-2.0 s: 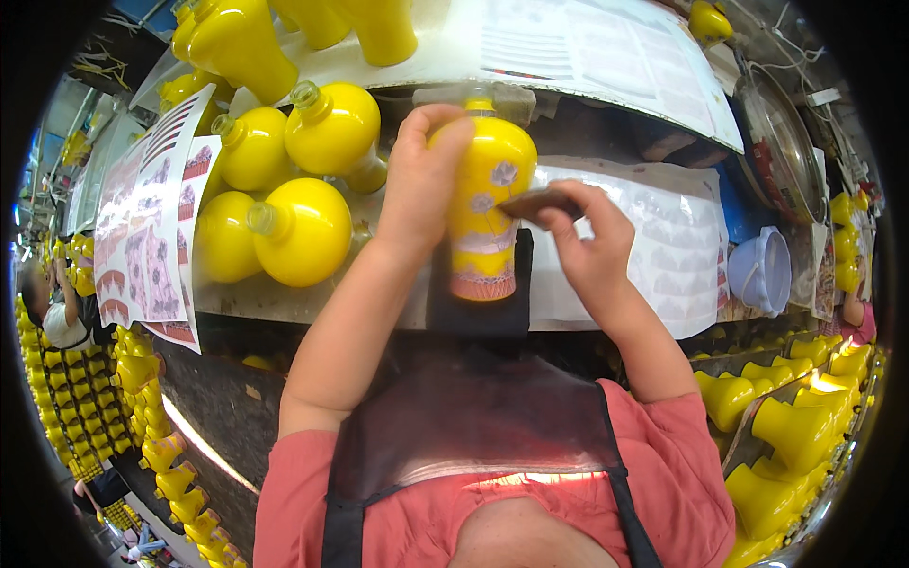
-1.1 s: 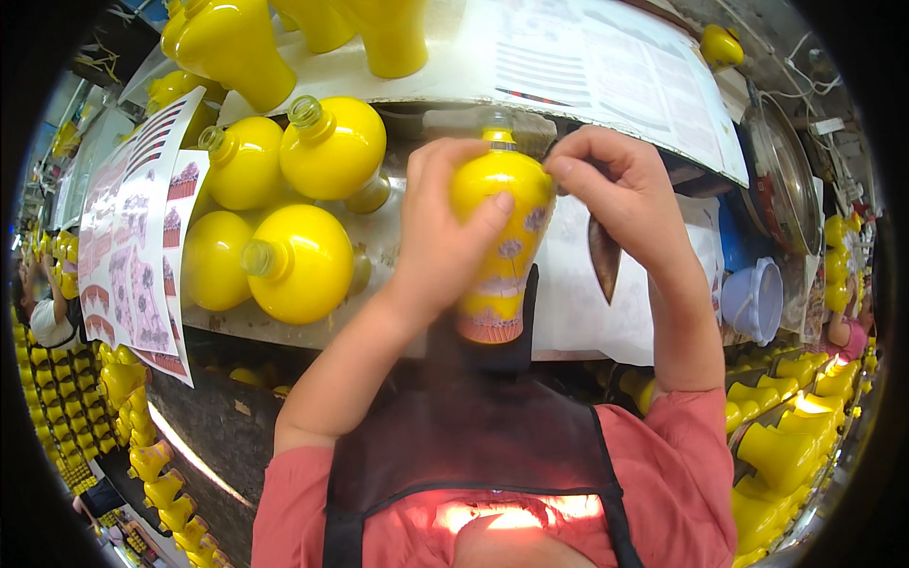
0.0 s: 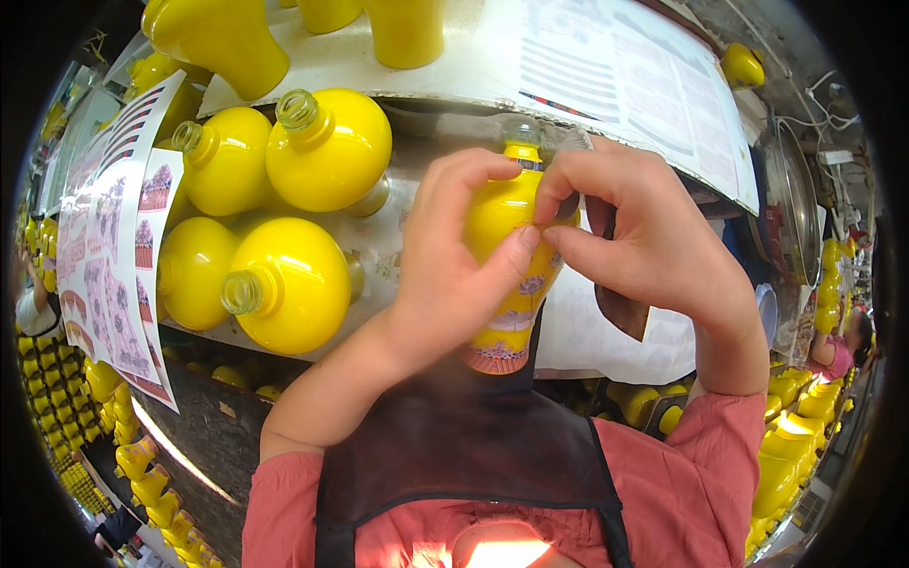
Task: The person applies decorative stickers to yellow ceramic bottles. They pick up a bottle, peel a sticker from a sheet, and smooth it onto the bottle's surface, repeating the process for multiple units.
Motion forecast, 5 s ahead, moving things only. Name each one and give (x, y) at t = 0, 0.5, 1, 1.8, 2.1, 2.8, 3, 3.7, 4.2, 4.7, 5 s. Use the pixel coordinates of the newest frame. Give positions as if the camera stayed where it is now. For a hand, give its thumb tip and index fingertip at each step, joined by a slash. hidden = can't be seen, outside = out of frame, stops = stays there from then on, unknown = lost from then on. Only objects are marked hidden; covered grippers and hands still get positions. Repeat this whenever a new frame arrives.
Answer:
dark brown scraper: (621, 304) (629, 301) (637, 297) (627, 287) (611, 269) (597, 269) (589, 267) (621, 251) (610, 223) (590, 207) (572, 325)
left hand: (525, 234)/(509, 177) (527, 232)/(509, 183) (526, 233)/(511, 187) (524, 234)/(495, 169) (514, 227)/(490, 165) (525, 222)/(489, 159) (520, 206)/(498, 165) (502, 187)/(500, 164) (483, 176)/(495, 160) (505, 236)/(487, 167) (512, 242)/(493, 170)
right hand: (560, 231)/(545, 207) (557, 215)/(563, 204) (575, 202)/(569, 181) (547, 215)/(562, 196) (540, 187)/(559, 180) (518, 190)/(560, 182) (515, 178)/(558, 179) (579, 154)/(572, 183) (599, 142)/(571, 150) (607, 179)/(587, 153) (543, 266)/(517, 215)

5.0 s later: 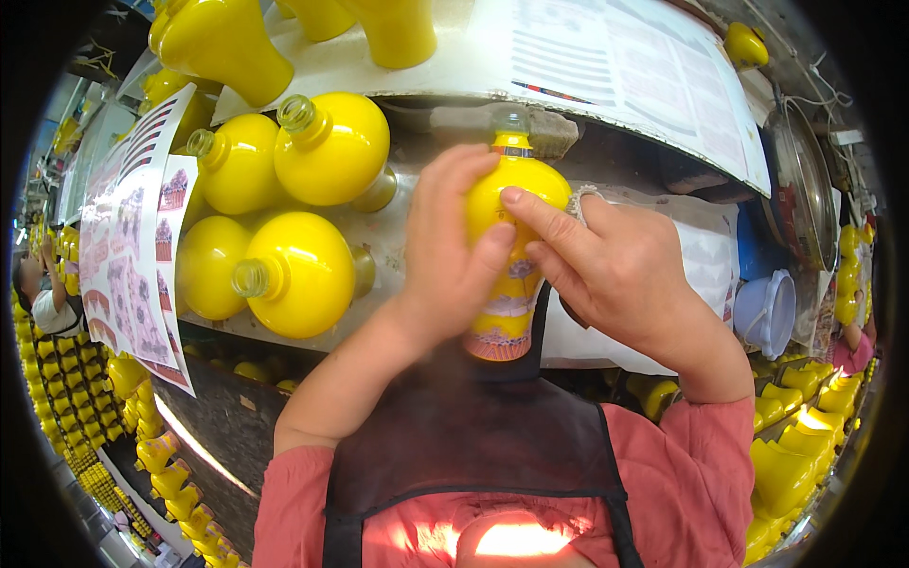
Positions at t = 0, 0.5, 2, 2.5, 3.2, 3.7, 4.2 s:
yellow bottle with flower decals: (508, 241) (505, 243) (510, 239) (508, 241) (502, 232) (500, 228) (501, 222)
dark brown scraper: (571, 308) (574, 305) (565, 169) (536, 148) (514, 330) (560, 236) (566, 232)
left hand: (509, 228)/(487, 158) (508, 201)/(495, 157) (456, 157)/(488, 148) (511, 190)/(479, 147) (471, 222)/(439, 166) (498, 278)/(454, 195) (508, 285)/(459, 195)
right hand: (542, 250)/(510, 199) (528, 250)/(506, 168) (569, 183)/(573, 154) (555, 138)/(553, 120) (546, 317)/(541, 319) (566, 236)/(588, 215) (565, 238)/(591, 219)

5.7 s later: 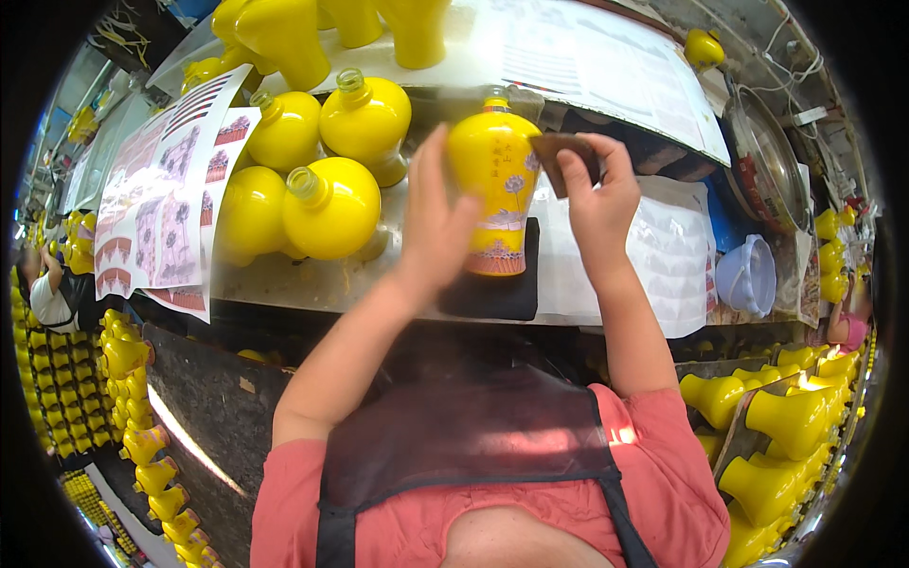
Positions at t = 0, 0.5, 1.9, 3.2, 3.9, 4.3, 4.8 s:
yellow bottle with flower decals: (496, 182) (500, 184) (201, 335) (182, 408) (140, 402) (145, 398) (146, 394)
dark brown scraper: (560, 160) (501, 244) (525, 349) (471, 279) (487, 261) (487, 265) (486, 271)
left hand: (481, 197)/(439, 134) (476, 108)/(479, 101) (34, 263)/(79, 205) (136, 392)/(144, 382) (112, 403)/(114, 403) (117, 401)/(120, 406) (119, 394)/(121, 404)
right hand: (564, 155)/(577, 140) (503, 265)/(517, 252) (462, 291)/(457, 298) (414, 270)/(422, 276) (437, 249)/(443, 258) unknown

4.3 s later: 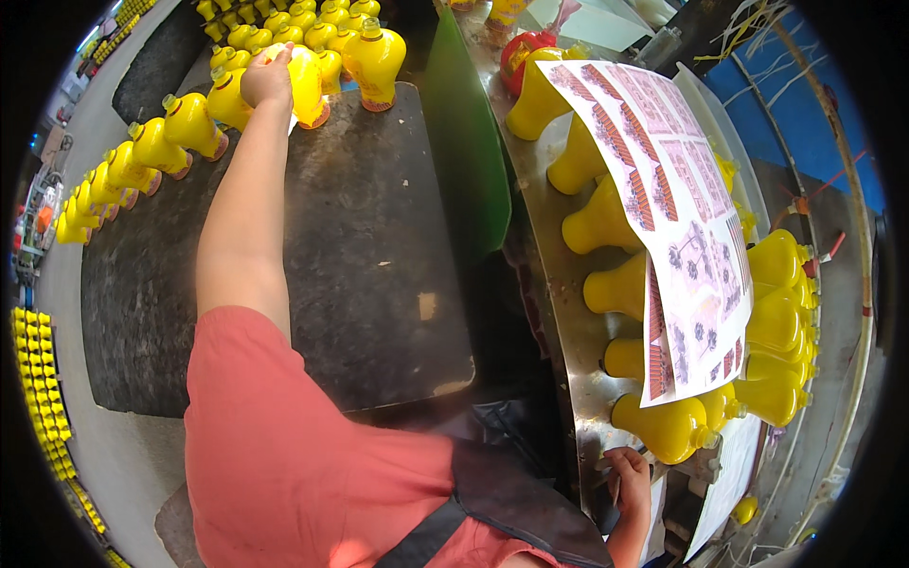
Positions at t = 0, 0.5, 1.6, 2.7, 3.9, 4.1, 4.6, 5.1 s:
plain yellow bottle: (665, 426) (665, 426) (670, 433) (657, 467) (667, 464) stops
dark brown scraper: (617, 488) (616, 491) hidden (610, 522) (553, 555) hidden hidden hidden
left hand: (290, 44)/(280, 48) (297, 44)/(280, 48) (600, 454)/(659, 427) (653, 482)/(674, 448) (658, 488)/(684, 446) stops

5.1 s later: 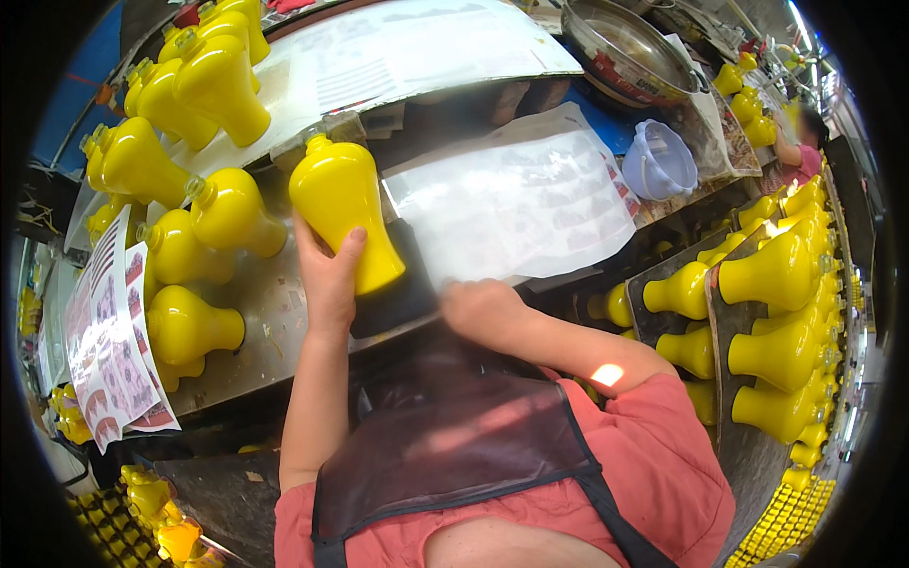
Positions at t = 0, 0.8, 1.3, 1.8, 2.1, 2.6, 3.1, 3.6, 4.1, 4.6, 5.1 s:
plain yellow bottle: (344, 210) (344, 210) (343, 211) (345, 214) (346, 217) (353, 218) (359, 217) (360, 215) (359, 215) (371, 202) (372, 200)
dark brown scraper: hidden (583, 254) (666, 198) (759, 137) (717, 105) (449, 129) hidden hidden hidden hidden hidden
white translucent cover sheet: (508, 202) (565, 169) (631, 145) (722, 65) (704, 64) hidden hidden hidden hidden hidden hidden
white translucent cover sheet: (443, 47) (443, 47) (443, 47) (443, 47) (443, 47) (443, 47) (443, 47) (443, 47) (443, 47) (443, 47) (421, 32)
left hand: (360, 229)/(315, 191) (361, 231)/(313, 191) (358, 233)/(311, 195) (362, 240)/(312, 197) (363, 243)/(311, 202) (372, 247)/(317, 207) (382, 247)/(320, 208) (382, 246)/(319, 203) (383, 243)/(321, 202) (395, 232)/(319, 202) (395, 231)/(321, 202)
right hand: (456, 309)/(461, 308) (575, 202)/(592, 199) (673, 146)/(668, 137) (772, 111)/(770, 110) (721, 71)/(715, 65) (398, 91)/(396, 88) (375, 105)/(379, 104) (374, 107)/(378, 107) (373, 104)/(377, 103) (375, 99)/(383, 97) (370, 82)/(373, 77)

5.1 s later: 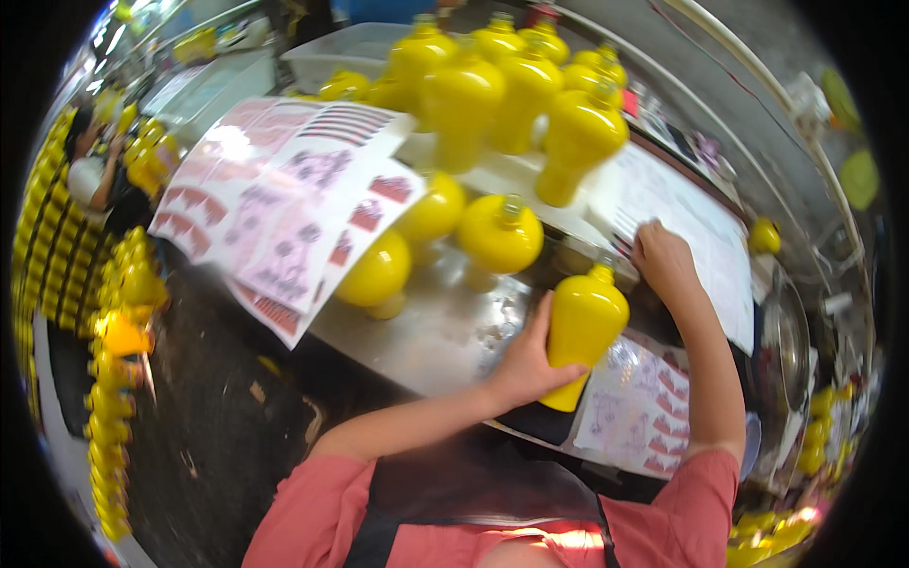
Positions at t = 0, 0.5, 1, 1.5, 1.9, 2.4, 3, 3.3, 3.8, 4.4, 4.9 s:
plain yellow bottle: (584, 331) (566, 330) (559, 327) (558, 325) (556, 323) (549, 323) (552, 326) stops
dark brown scraper: hidden (724, 313) (672, 317) (795, 340) (826, 435) (788, 386) (774, 375) (771, 362) (763, 333) (760, 351) (757, 367)
white translucent cover sheet: (682, 220) (713, 239) (716, 259) (778, 275) (841, 380) hidden hidden hidden hidden hidden hidden
left hand: (579, 367)/(546, 291) (559, 363)/(547, 292) (558, 360)/(542, 289) (553, 360)/(537, 289) (548, 355)/(527, 278) (543, 357)/(534, 291) (546, 364)/(532, 293) (543, 365)/(535, 294) (544, 365)/(537, 293) (544, 367)/(531, 293) (546, 347)/(525, 283)
right hand: (642, 240)/(647, 239) (744, 287)/(739, 292) (683, 271)/(690, 279) (816, 312)/(820, 291) (846, 418)/(848, 410) (804, 348)/(799, 345) (781, 348)/(775, 357) (771, 362)/(770, 371) (758, 286)/(755, 298) (779, 349)/(777, 357) (766, 328)/(759, 342)

